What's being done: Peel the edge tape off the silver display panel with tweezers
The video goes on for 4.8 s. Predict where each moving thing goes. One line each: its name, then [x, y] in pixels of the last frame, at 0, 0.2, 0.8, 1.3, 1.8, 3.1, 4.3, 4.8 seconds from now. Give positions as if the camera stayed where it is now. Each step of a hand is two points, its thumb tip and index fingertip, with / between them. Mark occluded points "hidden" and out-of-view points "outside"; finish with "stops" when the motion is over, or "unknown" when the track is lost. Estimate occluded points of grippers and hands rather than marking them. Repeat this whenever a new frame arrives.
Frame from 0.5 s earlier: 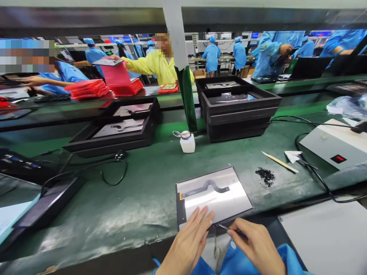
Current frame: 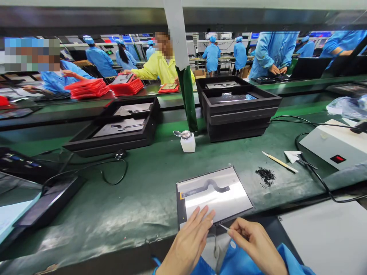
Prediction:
right hand: [228, 228]/[233, 242] [230, 229]/[233, 238] [229, 227]/[233, 240] [228, 228]/[235, 241] [223, 228]/[235, 242] [227, 232]/[230, 248] [226, 232]/[234, 249] [227, 229]/[226, 246]

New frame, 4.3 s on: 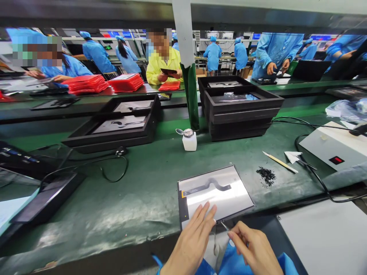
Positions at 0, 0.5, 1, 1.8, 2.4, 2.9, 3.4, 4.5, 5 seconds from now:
metal tweezers: [228, 230] [228, 233] [229, 237] [227, 230] [227, 230] [228, 233] [228, 232] [228, 230] [227, 229]
left hand: [205, 229]/[217, 219] [206, 230]/[217, 220] [210, 233]/[224, 222] [203, 227]/[217, 214] [203, 227]/[217, 214] [205, 230]/[219, 222] [209, 233]/[223, 222] [207, 226]/[216, 207] [190, 230]/[204, 214]
right hand: [227, 230]/[234, 246] [229, 227]/[227, 244] [230, 228]/[230, 243] [230, 236]/[229, 245] [230, 235]/[229, 245] [228, 226]/[225, 241] [225, 234]/[230, 248] [227, 229]/[224, 246] [227, 228]/[231, 245]

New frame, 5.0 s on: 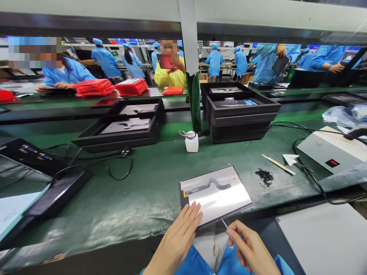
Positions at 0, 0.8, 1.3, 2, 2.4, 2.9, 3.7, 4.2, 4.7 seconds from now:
metal tweezers: [227, 227] [233, 223] stops
right hand: [226, 225]/[230, 242] [234, 220]/[234, 234] [234, 220]/[236, 234] [234, 220]/[235, 235] [234, 220]/[232, 237] [235, 219]/[232, 236] stops

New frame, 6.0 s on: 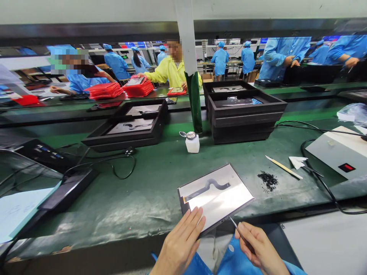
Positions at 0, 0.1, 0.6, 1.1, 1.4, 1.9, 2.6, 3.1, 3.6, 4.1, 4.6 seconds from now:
metal tweezers: [236, 226] [237, 226] [245, 219] [243, 219] [252, 217] [266, 211] [276, 206] [237, 235] [237, 237] stops
thin black edge tape strip: [227, 218] [228, 218] [237, 213] [236, 217] [247, 211] [263, 204] [264, 173] hidden hidden hidden hidden
left hand: [193, 232]/[206, 218] [193, 232]/[205, 218] [193, 232]/[207, 218] [220, 221]/[220, 215] [248, 212]/[242, 208] [260, 198]/[259, 201] [260, 173]/[261, 177] [203, 252]/[209, 209] [203, 235]/[217, 221] [204, 236]/[218, 224] [204, 237]/[219, 224]
right hand: [238, 221]/[235, 238] [239, 221]/[235, 238] [248, 215]/[243, 231] [245, 221]/[245, 231] [250, 219]/[248, 226] [268, 213]/[264, 210] [279, 212]/[273, 211] [239, 240]/[236, 242] [239, 242]/[235, 245] stops

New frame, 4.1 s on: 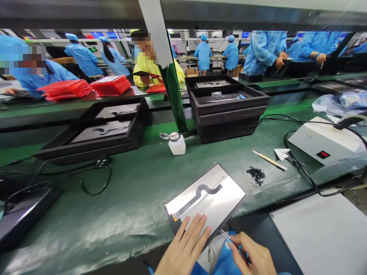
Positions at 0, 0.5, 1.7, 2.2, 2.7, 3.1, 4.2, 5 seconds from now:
right hand: [232, 244]/[227, 246] [232, 244]/[227, 247] [228, 238]/[228, 250] [230, 239]/[230, 251] [231, 239]/[229, 250] [230, 241]/[228, 252] [231, 238]/[231, 249] [228, 242]/[230, 254]

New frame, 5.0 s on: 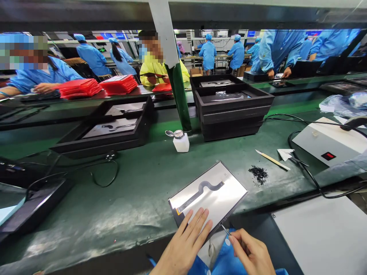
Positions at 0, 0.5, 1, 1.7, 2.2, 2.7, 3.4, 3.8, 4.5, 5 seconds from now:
left hand: [198, 237]/[213, 221] [197, 236]/[213, 222] [201, 234]/[220, 224] [194, 234]/[212, 218] [191, 235]/[212, 218] [181, 235]/[205, 214] [182, 236]/[205, 214] [182, 235]/[205, 214] [185, 234]/[205, 214] [185, 233]/[205, 214]
right hand: [228, 237]/[230, 249] [230, 234]/[228, 248] [231, 230]/[235, 244] [230, 230]/[227, 245] [228, 236]/[232, 248] [229, 234]/[232, 248] [227, 236]/[232, 246] [228, 235]/[230, 246] [226, 237]/[232, 254] [231, 231]/[223, 246]

